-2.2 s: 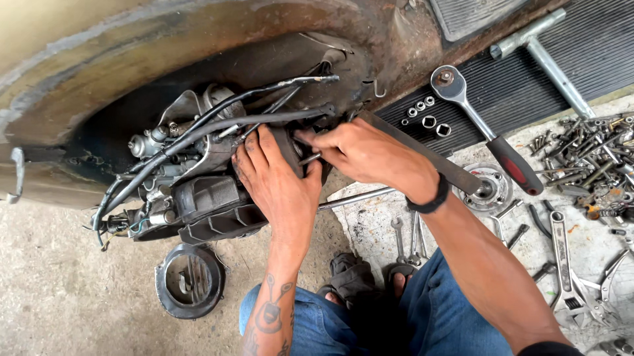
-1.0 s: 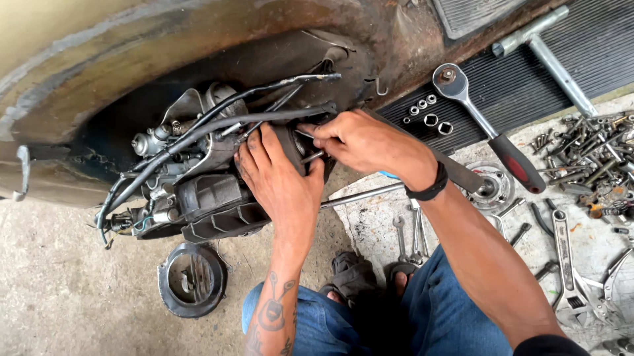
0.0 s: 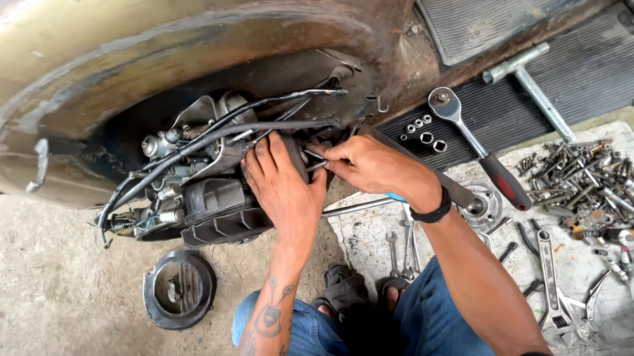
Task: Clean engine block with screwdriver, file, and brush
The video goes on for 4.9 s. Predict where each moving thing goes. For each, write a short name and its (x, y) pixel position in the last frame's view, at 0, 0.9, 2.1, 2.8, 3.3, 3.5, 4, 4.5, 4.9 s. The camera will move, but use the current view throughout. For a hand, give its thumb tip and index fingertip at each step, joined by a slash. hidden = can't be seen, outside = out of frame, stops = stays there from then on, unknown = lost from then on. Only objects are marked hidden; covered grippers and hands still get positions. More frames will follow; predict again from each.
blue-handled screwdriver: (361, 178) (358, 175) (357, 177) (356, 174) (361, 171) (359, 165) (351, 173) (351, 168) (353, 176)
right hand: (325, 161)/(311, 154) (325, 157)/(308, 155) (328, 163)/(311, 156) (325, 160)/(312, 160) (325, 151)/(332, 168) (321, 144)/(315, 156) (324, 150)/(306, 147) (325, 149)/(313, 158) (329, 156)/(311, 153)

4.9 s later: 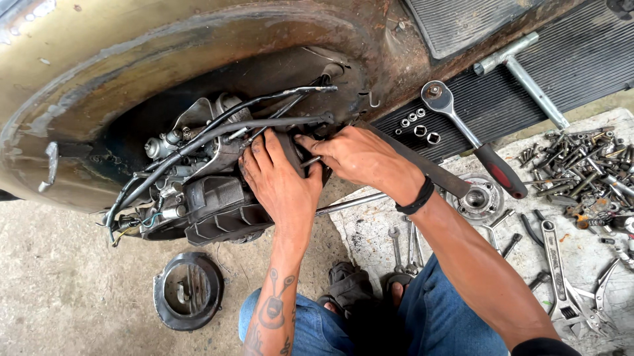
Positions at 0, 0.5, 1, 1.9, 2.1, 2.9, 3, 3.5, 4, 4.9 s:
blue-handled screwdriver: (347, 171) (348, 162) (353, 155) (351, 156) (353, 157) (373, 181) (375, 194) (388, 181) (362, 166) (348, 172)
left hand: (310, 167)/(268, 132) (310, 169)/(269, 132) (310, 167)/(269, 131) (310, 168)/(269, 130) (309, 167)/(268, 130) (304, 176)/(295, 162) (310, 180)/(309, 175) (282, 170)/(281, 185) (310, 167)/(286, 133) (303, 162)/(274, 135)
right hand: (323, 152)/(306, 150) (324, 143)/(316, 146) (326, 152)/(319, 153) (325, 150)/(320, 153) (324, 152)/(321, 155) (342, 176)/(330, 167) (334, 191)/(327, 185) (366, 176)/(354, 166) (332, 145)/(321, 134) (318, 150)/(319, 167)

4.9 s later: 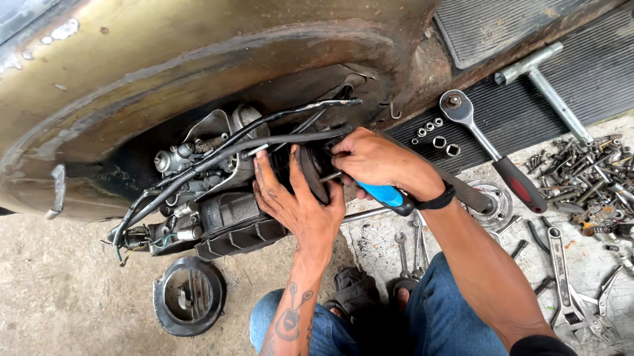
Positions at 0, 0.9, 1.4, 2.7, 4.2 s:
blue-handled screwdriver: (369, 185) (371, 177) (373, 171) (432, 267) (401, 136)
left hand: (324, 175)/(295, 149) (325, 173)/(286, 147) (324, 176)/(284, 150) (308, 216)/(319, 229) (338, 190)/(307, 159)
right hand: (337, 162)/(338, 179) (345, 165)/(334, 167) (354, 168)/(333, 158) (411, 239)/(402, 248) (366, 159)/(357, 158)

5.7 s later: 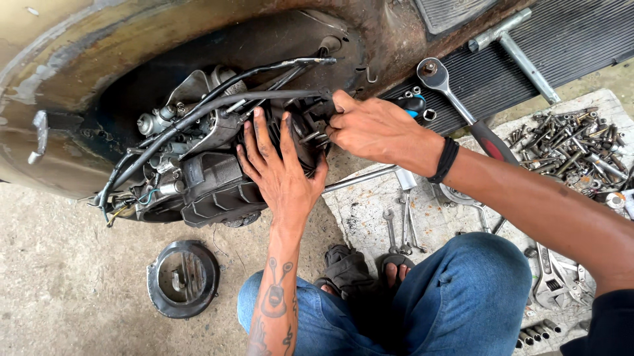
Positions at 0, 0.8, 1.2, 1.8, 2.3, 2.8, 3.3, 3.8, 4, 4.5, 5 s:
blue-handled screwdriver: (384, 111) (397, 254) (385, 239) stops
long flat metal file: (405, 135) (405, 135) (405, 135) (411, 139) (341, 172) (334, 157) (337, 161) (345, 176) (347, 188) (341, 179) (342, 172)
left hand: (318, 151)/(283, 112) (322, 153)/(289, 112) (322, 160)/(288, 114) (307, 164)/(278, 121) (297, 150)/(274, 116) (296, 146)/(274, 110) (293, 145)/(274, 111) stops
right hand: (340, 133)/(344, 138) (376, 239)/(379, 237) (385, 171)/(383, 162) (402, 158)/(403, 123) (337, 187)/(331, 155) (328, 169)/(321, 152) (330, 171)/(321, 146) (337, 184)/(331, 162) (333, 188)/(324, 162) (323, 185)/(312, 155) (327, 181)/(322, 164)

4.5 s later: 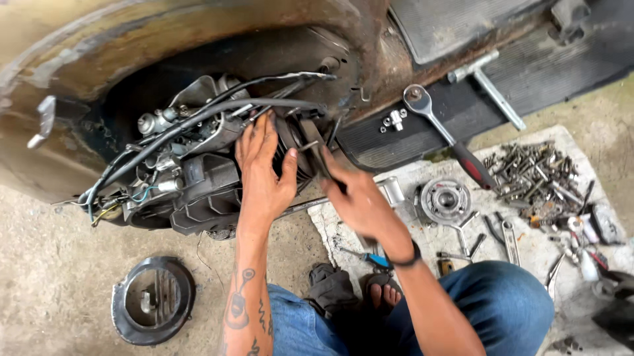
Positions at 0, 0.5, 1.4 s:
long flat metal file: (339, 184) (338, 180) (337, 168)
right hand: (321, 190)/(311, 162) (323, 188)/(318, 173) (324, 177)/(317, 144)

